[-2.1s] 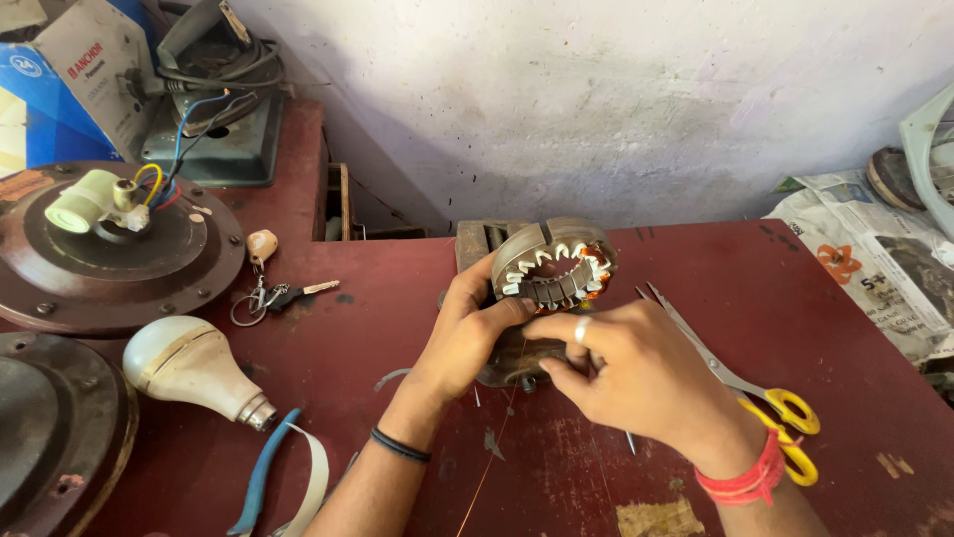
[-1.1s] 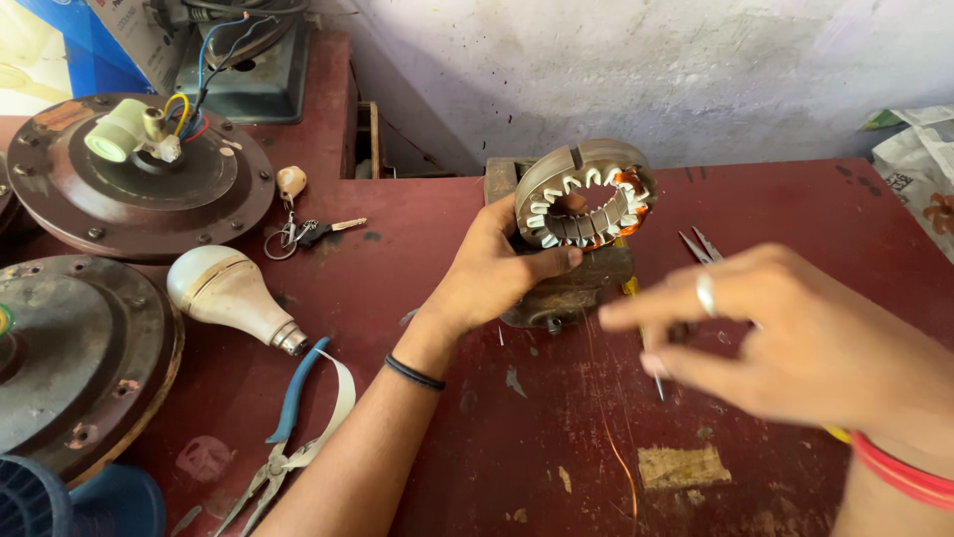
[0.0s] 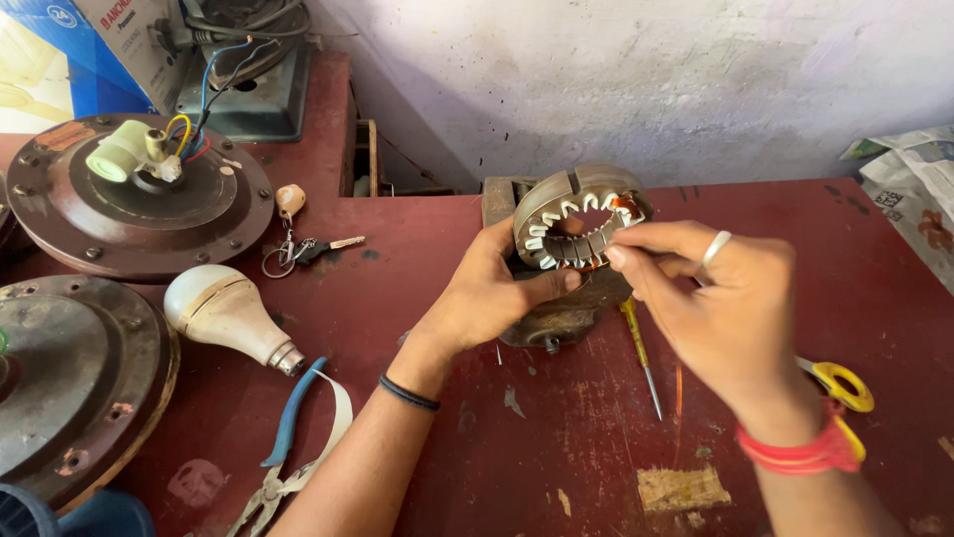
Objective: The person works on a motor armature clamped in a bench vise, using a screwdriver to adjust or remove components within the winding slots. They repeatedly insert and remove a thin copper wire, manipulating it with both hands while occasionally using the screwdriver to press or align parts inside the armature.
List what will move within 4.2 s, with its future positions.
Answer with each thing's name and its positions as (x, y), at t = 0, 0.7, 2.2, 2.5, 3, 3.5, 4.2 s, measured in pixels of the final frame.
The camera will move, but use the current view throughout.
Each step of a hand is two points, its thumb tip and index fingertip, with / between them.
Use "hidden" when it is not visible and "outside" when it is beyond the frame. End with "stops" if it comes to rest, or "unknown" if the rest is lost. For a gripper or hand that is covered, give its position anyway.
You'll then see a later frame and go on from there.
thin copper wire: (678, 380) (512, 375) (515, 383) (522, 389) (558, 382) (560, 386) (582, 394)
left hand: (577, 282)/(576, 229) (566, 281)/(577, 231) (510, 263)/(564, 237) (522, 261)/(565, 231) (531, 252)/(563, 211) (498, 245)/(560, 212) (497, 249)/(553, 218)
right hand: (619, 252)/(619, 235) (594, 269)/(589, 248) (577, 245)/(593, 236) (568, 303)/(584, 297) (554, 299)/(555, 303) (554, 286)/(563, 311) (568, 290)/(570, 267)

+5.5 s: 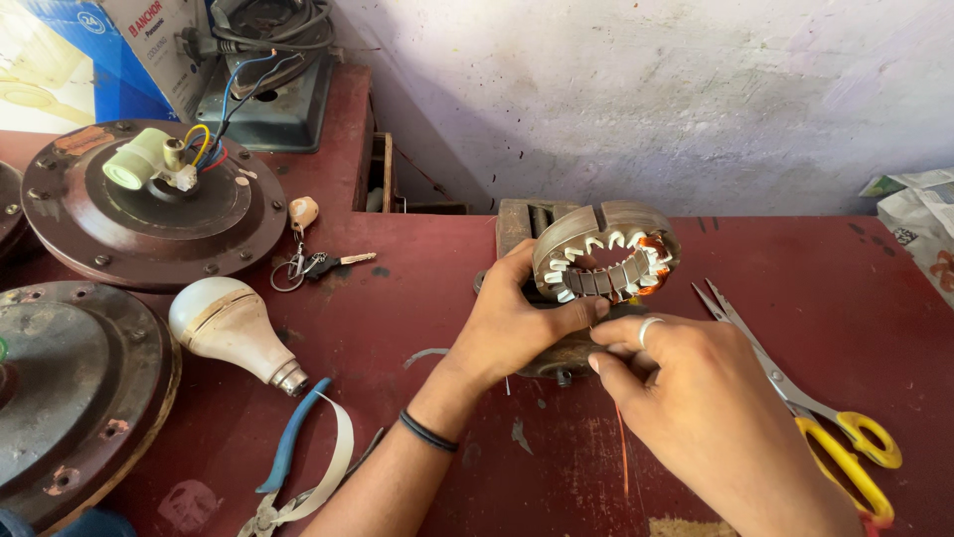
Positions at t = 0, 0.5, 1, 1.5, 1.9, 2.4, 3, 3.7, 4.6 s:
thin copper wire: (622, 440) (624, 450) (611, 427) (592, 411) (596, 412) (594, 419) (585, 457) (590, 393) (590, 417)
right hand: (601, 361)/(600, 337) (598, 375)/(603, 357) (585, 356)/(591, 337) (619, 325)/(611, 287) (630, 322)/(619, 300) (629, 341)/(642, 327) (578, 402)/(614, 414) (594, 420)/(628, 426) (638, 316)/(656, 355)

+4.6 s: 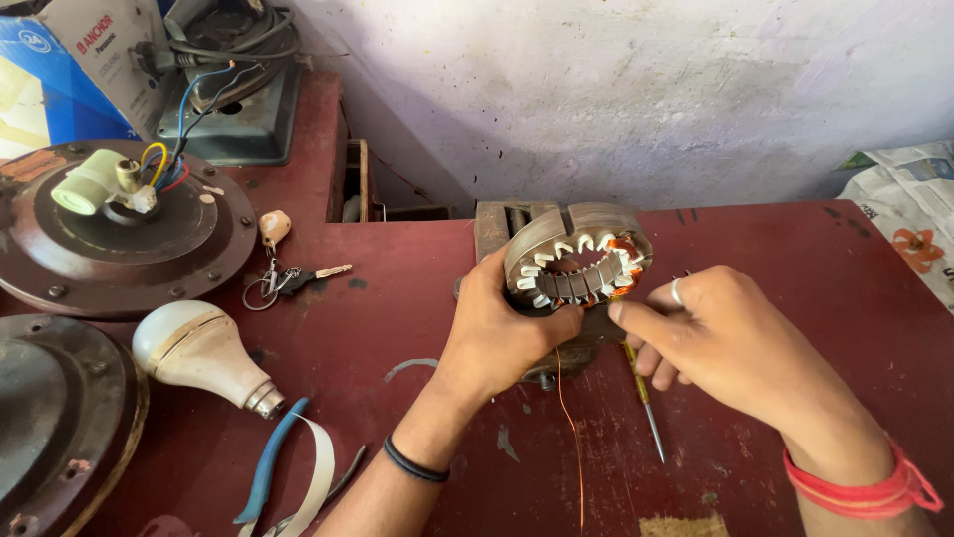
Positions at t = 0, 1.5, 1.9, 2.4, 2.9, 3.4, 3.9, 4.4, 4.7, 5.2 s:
thin copper wire: (571, 421) (569, 421) (587, 457) (550, 426) (547, 443) (556, 421) (566, 398) (552, 419) (556, 419) (596, 425)
left hand: (576, 314)/(568, 260) (577, 312)/(566, 257) (577, 315)/(569, 261) (580, 319)/(570, 266) (559, 298)/(568, 257) (575, 316)/(568, 269) (559, 303)/(563, 261) (572, 300)/(572, 255) (567, 297)/(569, 259) (547, 282)/(561, 238)
right hand: (614, 314)/(635, 352) (587, 317)/(613, 363) (554, 396)/(585, 422) outside/(564, 531) (574, 371)/(562, 341) (621, 447)/(605, 422) (590, 314)/(577, 268) (578, 314)/(583, 288) (541, 358)/(561, 352) (577, 326)/(580, 307)

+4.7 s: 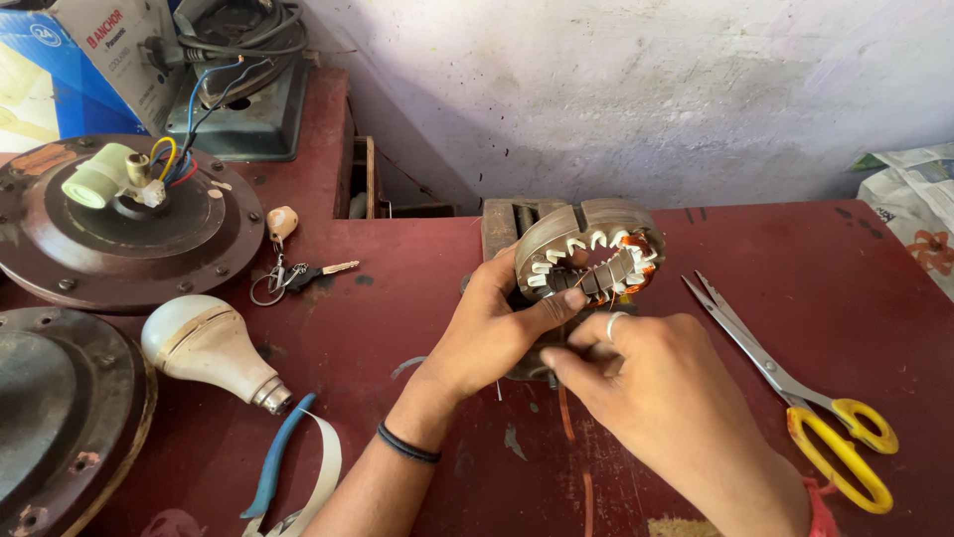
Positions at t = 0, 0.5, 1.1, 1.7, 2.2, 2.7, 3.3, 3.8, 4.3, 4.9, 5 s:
thin copper wire: (566, 418) (609, 424) (604, 430) (591, 422) (583, 423) (585, 423) (605, 466) (579, 430) stops
left hand: (579, 295)/(581, 257) (559, 279)/(573, 235) (559, 288)/(581, 250) (586, 306)/(572, 252) (585, 310)/(568, 259) (585, 311)/(569, 254) (585, 305)/(568, 256) (588, 314)/(579, 258) (579, 301)/(576, 259) stops
right hand: (552, 356)/(572, 351) (590, 324)/(592, 305) (574, 338)/(579, 315) (597, 349)/(604, 322) (605, 348)/(598, 296) (582, 373)/(599, 356) (572, 399)/(581, 385) (590, 371)/(601, 363) (606, 314)/(602, 290) (604, 333)/(597, 305) (604, 335)/(599, 307)

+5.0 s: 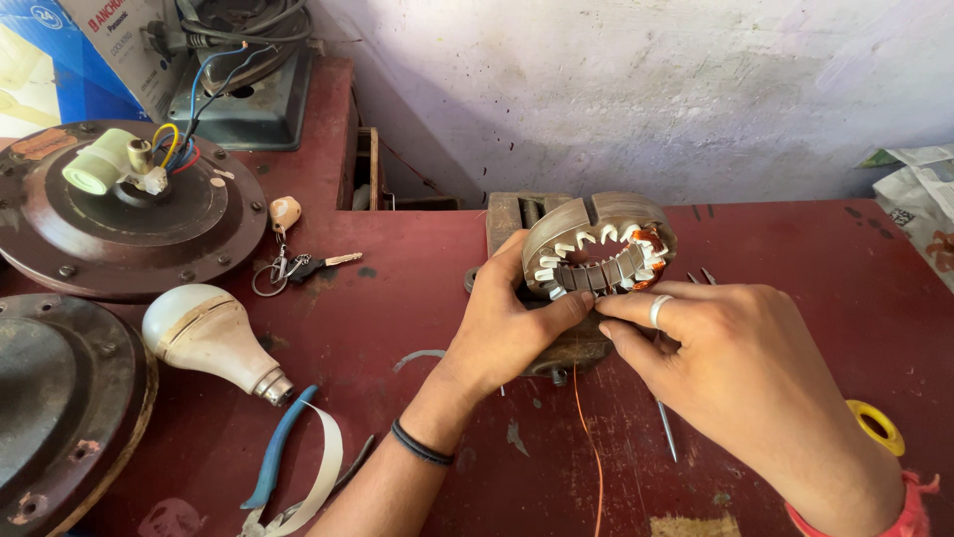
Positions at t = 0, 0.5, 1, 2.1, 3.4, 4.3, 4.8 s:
thin copper wire: (586, 428) (595, 424) (592, 426) (641, 487) (584, 418) (579, 414) (576, 417)
right hand: (609, 331)/(604, 303) (612, 339)/(612, 306) (611, 324)/(606, 275) (576, 390)/(593, 392) (611, 302)/(603, 243) (611, 301)/(609, 244) (618, 299)/(600, 246)

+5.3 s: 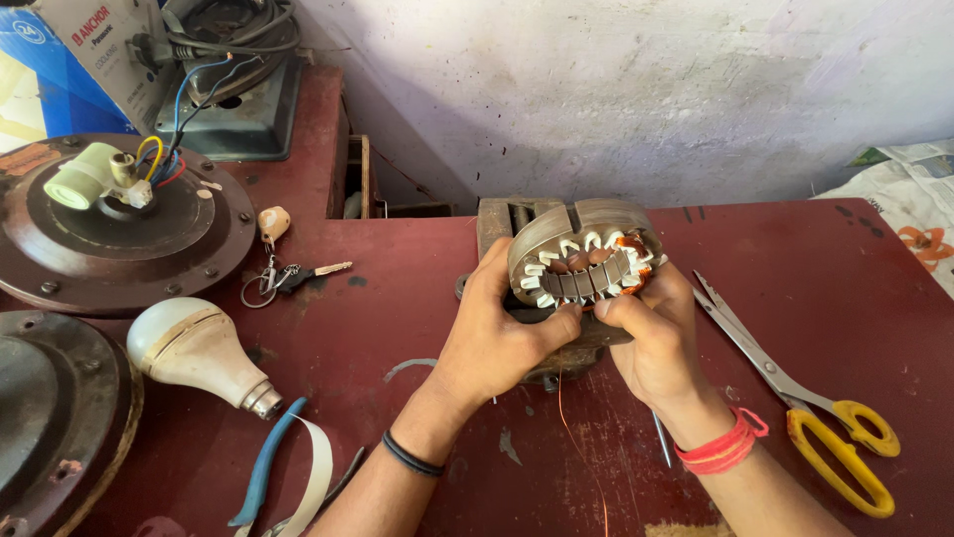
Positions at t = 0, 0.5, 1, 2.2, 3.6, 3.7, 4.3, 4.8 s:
thin copper wire: (568, 425) (570, 430) (571, 440) (581, 471) (618, 506) (619, 508) (556, 336) (562, 320)
left hand: (570, 316)/(561, 260) (565, 310)/(562, 260) (561, 309)/(560, 255) (539, 310)/(504, 254) outside outside (542, 362)/(576, 406) (557, 338)/(574, 417)
right hand: (609, 305)/(591, 251) (606, 306)/(596, 258) (606, 304)/(589, 250) (606, 313)/(606, 305) (610, 384)/(600, 349) (603, 391)/(596, 355) (620, 367)/(601, 330) (630, 339)/(644, 315)

